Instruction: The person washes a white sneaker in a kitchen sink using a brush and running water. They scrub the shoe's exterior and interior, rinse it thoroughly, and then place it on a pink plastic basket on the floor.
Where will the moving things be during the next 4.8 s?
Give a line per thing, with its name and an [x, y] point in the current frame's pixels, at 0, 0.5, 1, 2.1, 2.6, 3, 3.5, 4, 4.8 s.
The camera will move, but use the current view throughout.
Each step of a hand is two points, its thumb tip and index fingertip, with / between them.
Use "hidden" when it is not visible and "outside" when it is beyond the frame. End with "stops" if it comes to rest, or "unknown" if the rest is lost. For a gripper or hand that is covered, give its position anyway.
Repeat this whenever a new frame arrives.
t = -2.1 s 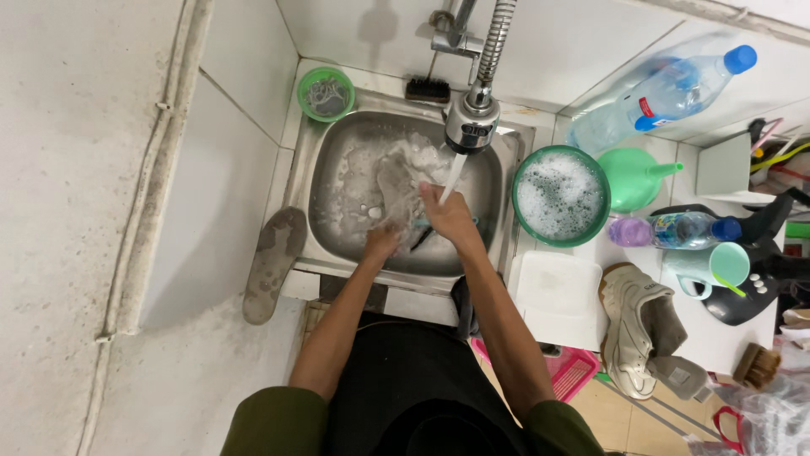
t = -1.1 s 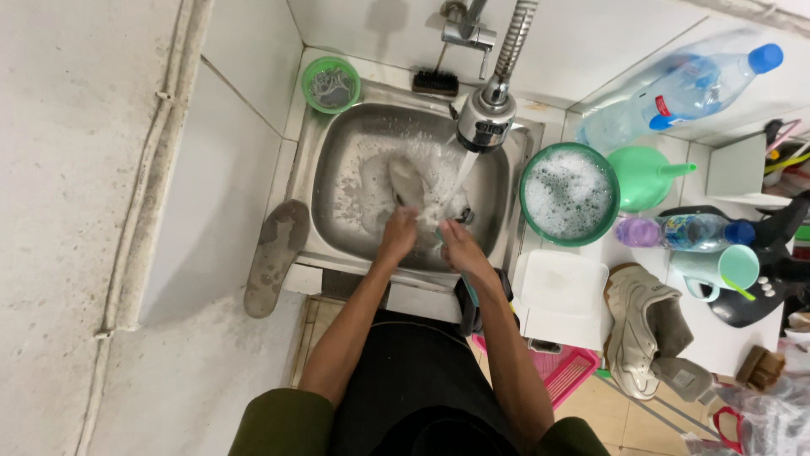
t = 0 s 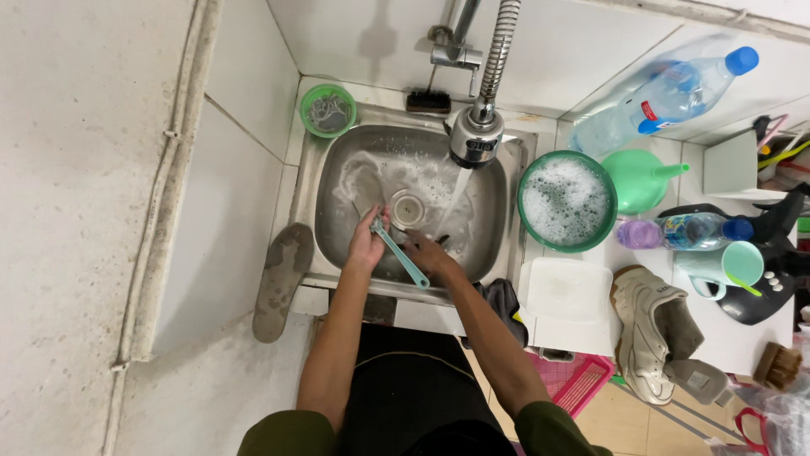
grey shoe insole: [370, 196] [370, 196] [370, 196] [370, 196] [435, 218] [436, 203] stops
teal scrub brush: [399, 252] [442, 254] [443, 237] [442, 233] [461, 228] [445, 163] [435, 158] [448, 152] [454, 146]
thin black brush: [437, 242] [456, 190] [466, 199] stops
left hand: [381, 200]/[384, 205] [427, 212]/[427, 224] [417, 204]/[432, 218] [399, 193]/[410, 198] [440, 248]/[429, 239] [433, 248]/[424, 238] [426, 239]/[422, 229] [433, 246]/[420, 228] [427, 239]/[420, 223]
right hand: [398, 247]/[403, 237] [435, 219]/[423, 231] [434, 266]/[441, 252] [443, 266]/[446, 257] [455, 273]/[452, 256] [439, 234]/[448, 213] [433, 240]/[446, 216] [452, 222]/[457, 203] [432, 242]/[437, 244]

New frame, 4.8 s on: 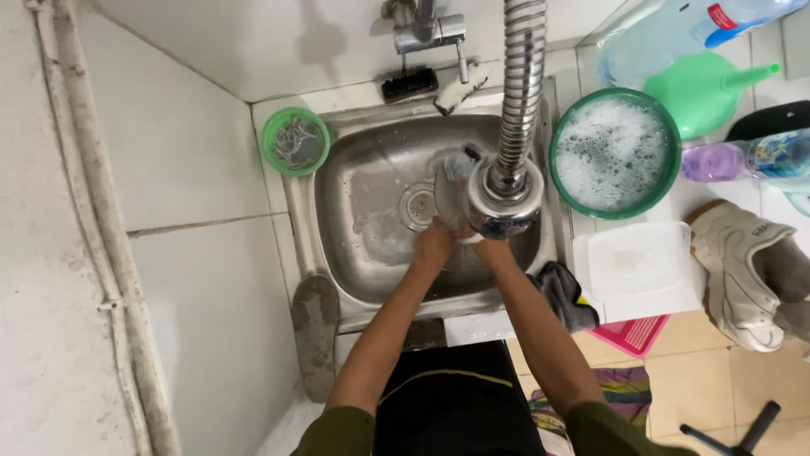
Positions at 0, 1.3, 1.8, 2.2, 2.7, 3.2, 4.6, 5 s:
grey shoe insole: [451, 203] [456, 207] [459, 207] [456, 206] [461, 206] [459, 205] [444, 245] [463, 177]
teal scrub brush: [459, 179] [468, 170] [459, 226] [462, 193] [461, 218] [465, 200] hidden hidden
left hand: [451, 233]/[437, 216] [460, 237]/[444, 223] [455, 241]/[441, 229] [447, 237]/[440, 225] [450, 242]/[439, 221] [448, 241]/[441, 224] [453, 202]/[446, 166] [446, 205]/[442, 180]
right hand: [457, 239]/[464, 240] [460, 228]/[458, 215] [460, 249]/[472, 257] [450, 254]/[458, 256] [465, 233]/[459, 219] [470, 225]/[465, 204] [466, 215]/[476, 217] [464, 241]/[471, 232]

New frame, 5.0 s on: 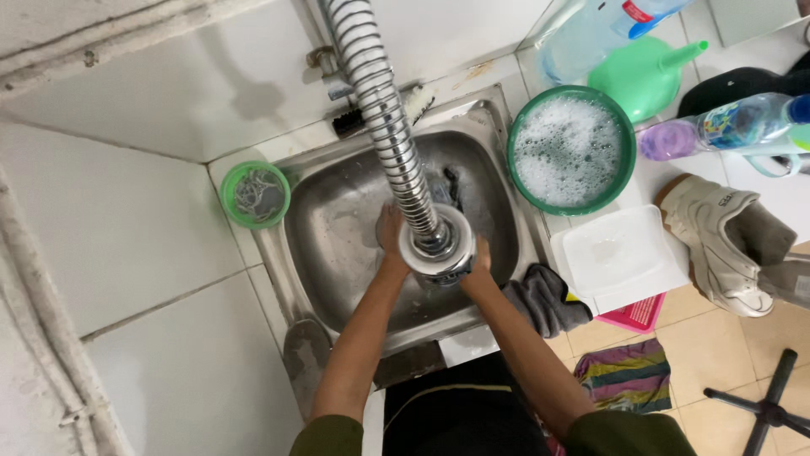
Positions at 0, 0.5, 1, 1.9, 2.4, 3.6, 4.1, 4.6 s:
grey shoe insole: [435, 198] [419, 200] hidden hidden [430, 218] [432, 207] [434, 217] [428, 211]
teal scrub brush: hidden hidden hidden hidden [441, 215] [435, 218] [435, 210] [426, 194]
left hand: [424, 227]/[417, 202] [429, 225]/[419, 186] [419, 217]/[419, 185] [424, 214]/[426, 181] [446, 250]/[420, 183] [433, 263]/[430, 261] stops
right hand: [449, 259]/[455, 248] [440, 254]/[440, 245] [474, 262]/[489, 259] [428, 207]/[436, 208] [470, 246]/[458, 217] [442, 242]/[435, 233] [442, 234]/[441, 233] [438, 234]/[434, 214]

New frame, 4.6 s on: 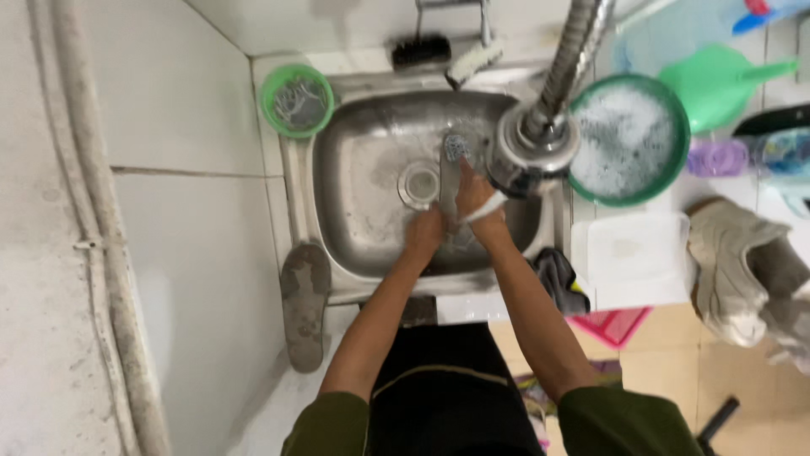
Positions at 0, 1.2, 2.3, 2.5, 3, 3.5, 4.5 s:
grey shoe insole: [456, 180] [452, 233] [458, 217] [456, 210] [452, 196] [456, 194] [458, 194]
teal scrub brush: [461, 160] [472, 200] [463, 234] [461, 222] [460, 170] [455, 205] [458, 197]
left hand: [448, 231]/[444, 226] [454, 221]/[452, 212] [450, 229]/[434, 199] [452, 232]/[435, 200] [449, 224]/[442, 197] stops
right hand: [462, 202]/[462, 183] [464, 221]/[475, 194] [471, 253]/[468, 241] [466, 246]/[468, 249] [461, 211]/[465, 175] [461, 233]/[459, 202] [458, 237]/[459, 200]

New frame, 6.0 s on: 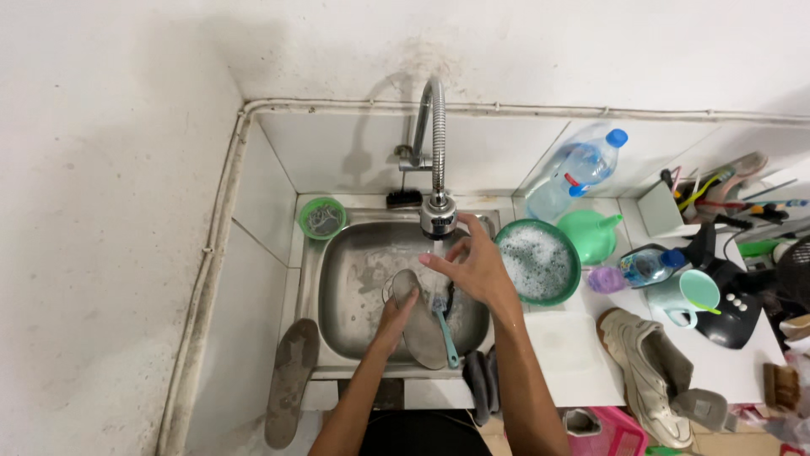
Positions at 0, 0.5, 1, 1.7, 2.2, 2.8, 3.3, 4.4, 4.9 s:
grey shoe insole: [419, 319] [415, 307] [415, 301] [383, 283] [384, 282] [380, 285] stops
teal scrub brush: [445, 332] [445, 332] [445, 332] [445, 332] [406, 294] [380, 266] [377, 300] [382, 263] [383, 307]
chrome flexible faucet head: [438, 217] [433, 213] [412, 192] [413, 204] stops
left hand: [424, 295]/[403, 299] [420, 294]/[407, 277] [408, 285]/[396, 284] [356, 301]/[357, 298] [387, 310]/[382, 312] [387, 306]/[372, 306] [369, 294]/[380, 308] [381, 304]/[374, 309] [382, 309]/[374, 312]
right hand: [425, 264]/[452, 231] [404, 245]/[422, 230] [377, 227]/[400, 211] [407, 279]/[412, 270] [422, 318]/[419, 305] [399, 297]/[384, 277] [399, 317]/[389, 304] [405, 288]/[394, 266] [404, 321]/[391, 301]

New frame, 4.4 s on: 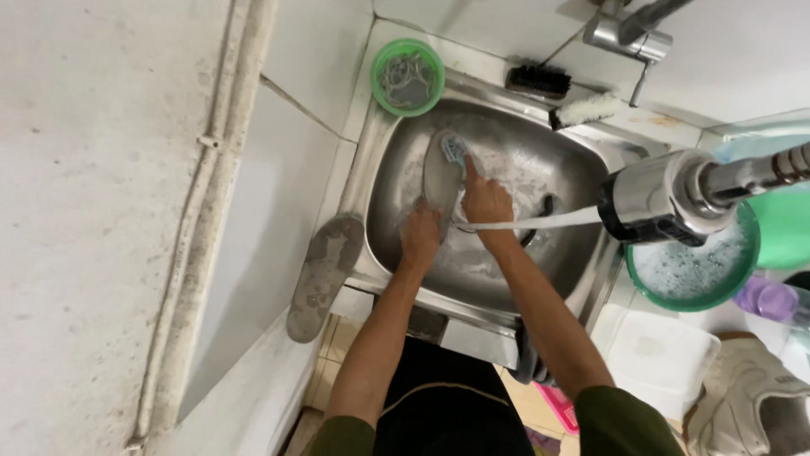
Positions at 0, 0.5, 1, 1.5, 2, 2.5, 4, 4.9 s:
grey shoe insole: [442, 181] [440, 183] [435, 175] [437, 179] [433, 226] [440, 201] [452, 186] [449, 178]
teal scrub brush: [462, 162] [445, 224] [460, 156] [437, 200] [459, 206] [479, 203] [431, 196] [455, 166]
left hand: [439, 207]/[428, 208] [438, 212]/[426, 209] [441, 209]/[424, 204] [436, 218]/[428, 212] [421, 225]/[420, 219] [440, 210]/[423, 202] [434, 196]/[433, 198] [438, 201]/[433, 206]
right hand: [476, 197]/[471, 162] [462, 240]/[453, 209] [465, 195]/[463, 163] [455, 220]/[447, 195] [438, 248]/[455, 207] [470, 210]/[476, 201] [446, 222]/[443, 192] [460, 210]/[455, 179]

